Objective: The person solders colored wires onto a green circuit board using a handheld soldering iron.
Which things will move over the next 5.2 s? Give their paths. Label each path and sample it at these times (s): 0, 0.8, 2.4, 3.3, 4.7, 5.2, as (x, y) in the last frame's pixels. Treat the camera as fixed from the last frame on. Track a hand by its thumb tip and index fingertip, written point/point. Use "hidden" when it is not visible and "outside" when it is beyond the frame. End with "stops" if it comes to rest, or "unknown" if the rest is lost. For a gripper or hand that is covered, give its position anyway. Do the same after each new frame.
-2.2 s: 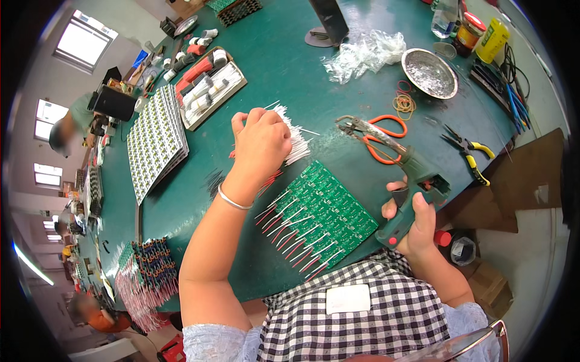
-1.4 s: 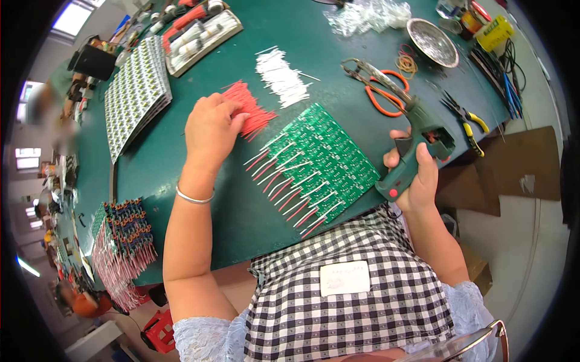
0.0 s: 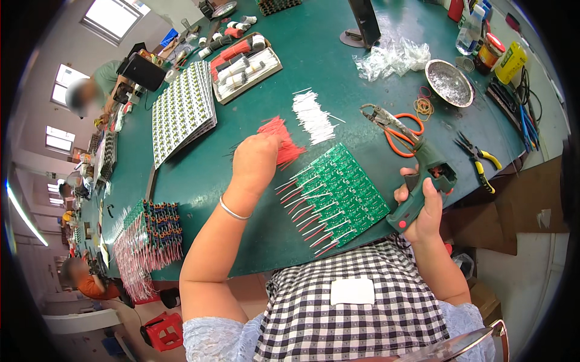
green soldering gun: (426, 158) (427, 159) (431, 174) (398, 212) (420, 211) (405, 226)
small bunch of red wires: (276, 143) (277, 159) (309, 191) (313, 181) (312, 179) (317, 189)
left hand: (274, 145)/(276, 145) (273, 160)/(277, 153) (308, 194)/(313, 189) (307, 185)/(310, 184) (307, 186)/(308, 183) (311, 193)/(312, 192)
right hand: (428, 178)/(417, 164) (430, 180)/(419, 167) (423, 202)/(408, 178) (391, 230)/(392, 219) (412, 234)/(409, 216) (398, 248)/(396, 233)

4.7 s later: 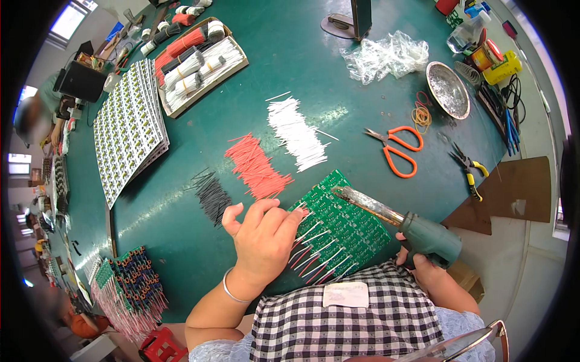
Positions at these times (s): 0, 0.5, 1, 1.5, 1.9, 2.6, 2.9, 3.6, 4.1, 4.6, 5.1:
green soldering gun: (416, 229) (400, 243) (396, 244) (409, 240) (411, 242) (401, 252) (398, 251) (409, 249) (405, 256) (404, 258) (415, 258)
small bunch of red wires: (301, 209) (307, 219) (309, 219) (308, 218) (307, 219) (316, 227) (316, 226) (317, 226) (322, 235) stops
left hand: (295, 217)/(297, 216) (301, 224)/(303, 225) (301, 224)/(304, 225) (301, 224)/(305, 224) (296, 225)/(302, 224) (308, 231)/(312, 233) (308, 231)/(312, 233) (310, 233)/(313, 233) (312, 241)/(320, 241) stops
right hand: (410, 253)/(404, 233) (395, 265)/(392, 250) (393, 264)/(393, 247) (403, 261)/(398, 248) (403, 263)/(400, 245) (396, 272)/(394, 257) (394, 272)/(393, 258) (404, 270)/(400, 252) (400, 279)/(399, 262) (398, 279)/(400, 260) (406, 275)/(402, 268)

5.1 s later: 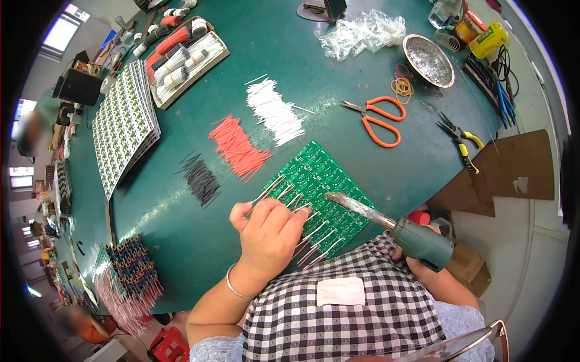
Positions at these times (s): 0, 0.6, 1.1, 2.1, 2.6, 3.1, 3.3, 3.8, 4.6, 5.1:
green soldering gun: (409, 235) (399, 236) (394, 234) (477, 102) (433, 216) (409, 238) (403, 239) (399, 246) (408, 244) (398, 242)
small bunch of red wires: (306, 209) (308, 209) (308, 210) (304, 209) (308, 210) (307, 221) (314, 217) stops
left hand: (296, 216)/(303, 213) (301, 215)/(304, 214) (300, 216)/(305, 213) (292, 214)/(302, 211) (301, 215)/(304, 214) (297, 226)/(301, 223) (306, 225)/(311, 221) stops
right hand: (400, 254)/(396, 246) (394, 257)/(391, 244) (392, 254)/(391, 242) (468, 119)/(467, 111) (419, 244)/(416, 214) (407, 238)/(395, 231) (401, 249)/(396, 233) (390, 264)/(394, 238) (395, 257)/(397, 240) (394, 263)/(394, 246)

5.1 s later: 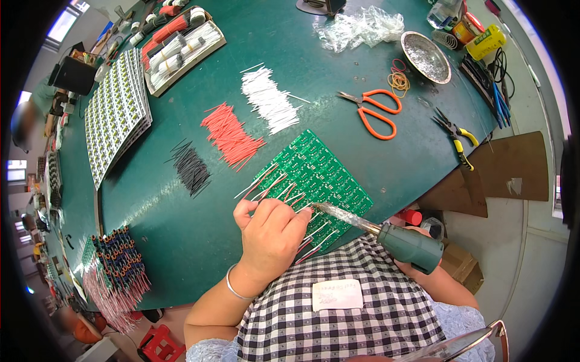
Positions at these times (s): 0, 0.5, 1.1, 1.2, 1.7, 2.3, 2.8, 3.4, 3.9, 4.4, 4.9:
green soldering gun: (393, 238) (509, 155) (462, 165) (444, 192) (416, 242) (404, 248) (399, 247) (412, 248) (410, 251) (407, 256) (402, 255)
small bunch of red wires: (309, 210) (304, 211) (310, 209) (308, 210) (303, 221) (316, 220) (316, 219) (316, 219) (315, 220) (323, 228) (323, 227)
left hand: (298, 216)/(306, 215) (294, 221)/(304, 216) (301, 217)/(306, 212) (301, 218)/(305, 213) (297, 226)/(301, 220) (306, 228)/(316, 223) (305, 227)/(315, 224) (306, 227)/(315, 224) (305, 227)/(314, 224) (314, 233)/(321, 234) (315, 232)/(319, 236)
right hand: (389, 260)/(389, 243) (490, 181)/(486, 155) (447, 198)/(448, 174) (430, 223)/(430, 196) (403, 260)/(400, 247) (396, 264)/(396, 251) (393, 265)/(393, 248) (398, 266)/(399, 246) (400, 268)/(400, 251) (400, 269)/(400, 253) (396, 271)/(397, 254)

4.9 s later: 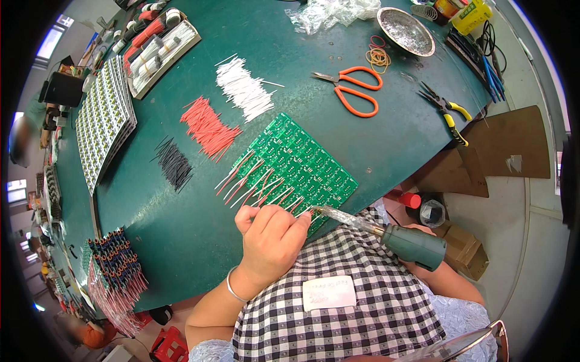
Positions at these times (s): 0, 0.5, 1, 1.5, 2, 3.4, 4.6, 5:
green soldering gun: (398, 239) (413, 236) (413, 236) (404, 242) (399, 242) (428, 203) (424, 105) (427, 108)
left hand: (301, 219)/(305, 222) (300, 219)/(306, 218) (301, 223)/(305, 218) (306, 229)/(316, 225) (309, 227)/(315, 225) (278, 236)/(279, 233) (172, 166)/(168, 159) (179, 168)/(174, 160)
right hand: (392, 256)/(391, 238) (399, 254)/(399, 236) (401, 256)/(400, 240) (398, 258)/(397, 244) (397, 260)/(397, 242) (420, 229)/(407, 208) (430, 132)/(411, 112) (429, 134)/(411, 113)

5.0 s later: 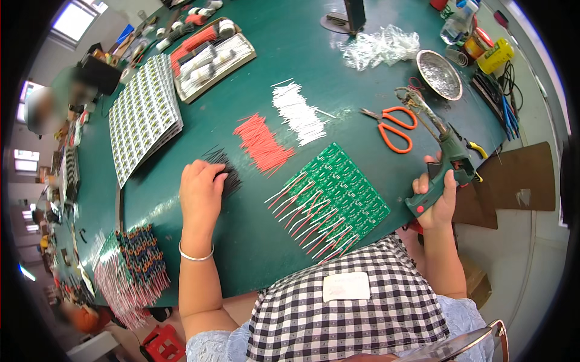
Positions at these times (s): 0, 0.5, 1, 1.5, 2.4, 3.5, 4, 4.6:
green soldering gun: (451, 147) (451, 147) (452, 149) (452, 143) (451, 138) (382, 188) (372, 178) (364, 174)
small bunch of black wires: (225, 170) (222, 171) (221, 168) (197, 171) (205, 177) (360, 218) (355, 211) (352, 203)
left hand: (222, 176)/(219, 168) (220, 178)/(218, 172) (218, 174)/(217, 166) (198, 174)/(198, 170) (204, 183)/(204, 174) (348, 221)/(356, 218) (350, 214)/(355, 216) (345, 204)/(355, 207)
right hand: (451, 170)/(437, 150) (452, 174)/(438, 153) (453, 174)/(439, 154) (452, 169)/(438, 150) (452, 165)/(439, 147) (396, 232)/(369, 188) (386, 217)/(363, 184) (376, 211)/(367, 188)

